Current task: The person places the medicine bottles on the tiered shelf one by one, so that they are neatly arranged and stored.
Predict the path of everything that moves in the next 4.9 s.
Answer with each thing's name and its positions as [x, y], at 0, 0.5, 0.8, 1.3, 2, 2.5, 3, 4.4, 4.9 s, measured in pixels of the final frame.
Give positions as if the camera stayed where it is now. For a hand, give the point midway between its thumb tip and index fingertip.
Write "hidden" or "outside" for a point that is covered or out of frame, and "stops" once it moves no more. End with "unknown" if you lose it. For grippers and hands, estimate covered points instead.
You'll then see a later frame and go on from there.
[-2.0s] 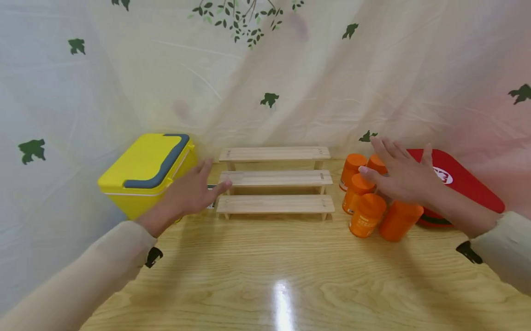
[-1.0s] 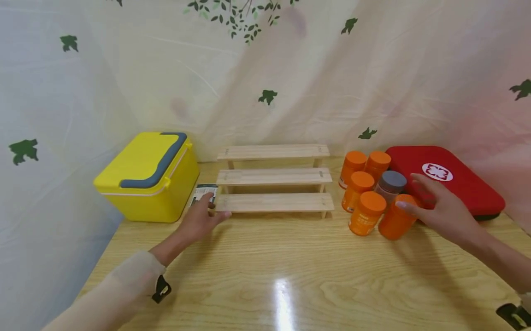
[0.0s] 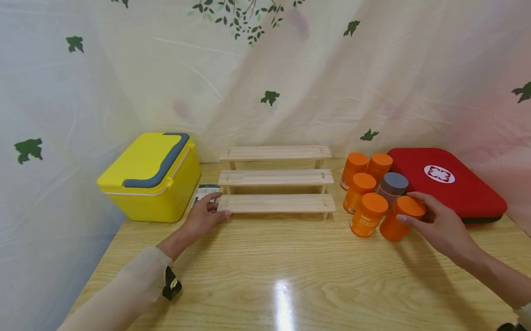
tall orange medicine bottle: [401, 220] [403, 221] [412, 209] [415, 181] [364, 151] [326, 141] [288, 133] [249, 137] [249, 137]
right hand: [403, 206] [406, 206] [417, 196] [420, 168] [367, 136] [328, 122] [287, 116] [243, 122] [245, 119]

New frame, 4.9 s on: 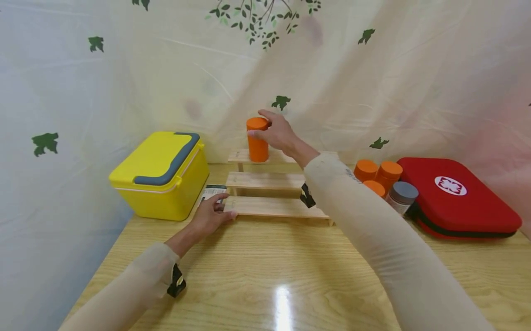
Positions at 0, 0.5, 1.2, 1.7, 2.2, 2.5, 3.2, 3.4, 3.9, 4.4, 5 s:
orange medicine bottle with white lettering: [372, 227] [372, 227] [372, 227] [374, 225] [373, 224] [373, 224] [369, 208] [357, 187] [311, 142] [294, 139] [294, 140]
right hand: [255, 122] [290, 124] [381, 193] [382, 213] [378, 214] [378, 213] [373, 200] [360, 176] [314, 127] [293, 123] [292, 127]

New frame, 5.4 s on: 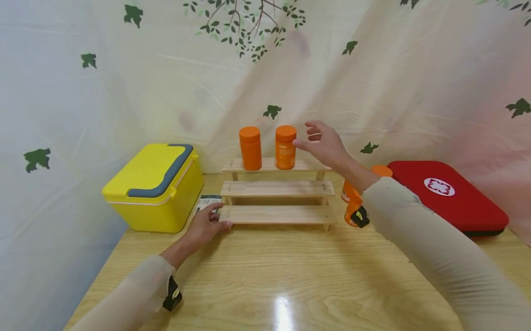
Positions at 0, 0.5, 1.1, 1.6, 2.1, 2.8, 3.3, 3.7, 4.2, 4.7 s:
medicine bottle with grey cap: [394, 196] [394, 196] [394, 196] [390, 207] [390, 207] [406, 188] [396, 162] [366, 151] [338, 145] [319, 145]
right hand: [301, 133] [363, 159] [391, 193] [389, 193] [390, 192] [408, 173] [399, 145] [367, 132] [339, 128] [318, 130]

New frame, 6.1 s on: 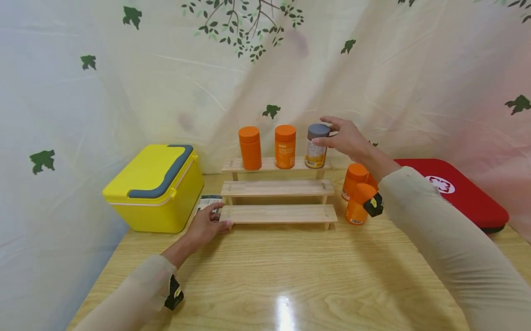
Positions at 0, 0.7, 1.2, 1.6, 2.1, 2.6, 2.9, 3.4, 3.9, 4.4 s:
small orange medicine bottle with barcode: [358, 205] [358, 205] [358, 205] [358, 205] [358, 205] [360, 205] [360, 205] [359, 205] [360, 202] [367, 183]
right hand: [318, 129] [341, 144] [367, 169] [371, 184] [367, 190] [363, 192] [363, 191] [363, 191] [366, 186] [371, 168]

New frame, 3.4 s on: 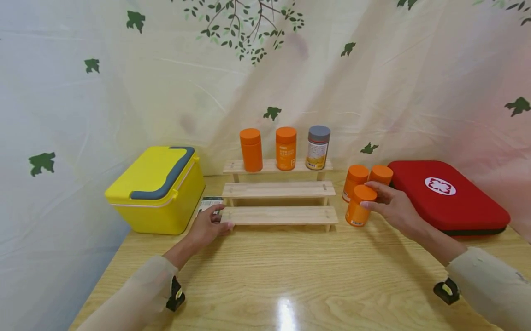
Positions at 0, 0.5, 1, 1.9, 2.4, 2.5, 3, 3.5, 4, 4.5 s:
small orange medicine bottle with barcode: [360, 206] [361, 204] [368, 184] [312, 170] [287, 168] [281, 169] [263, 173] [256, 176] stops
right hand: [364, 193] [367, 187] [372, 169] [317, 155] [289, 154] [283, 155] [262, 160] [254, 162] stops

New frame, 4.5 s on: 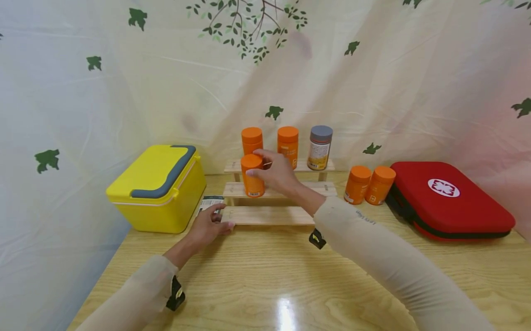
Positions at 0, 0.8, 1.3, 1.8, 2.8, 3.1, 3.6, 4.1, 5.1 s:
small orange vitamin B bottle: [380, 186] [380, 186] [380, 186] [380, 186] [380, 186] [381, 185] [380, 184] [382, 184] [400, 176]
right hand: [251, 162] [279, 166] [336, 188] [366, 193] [387, 168] [383, 170] [380, 174] [379, 173] [400, 165]

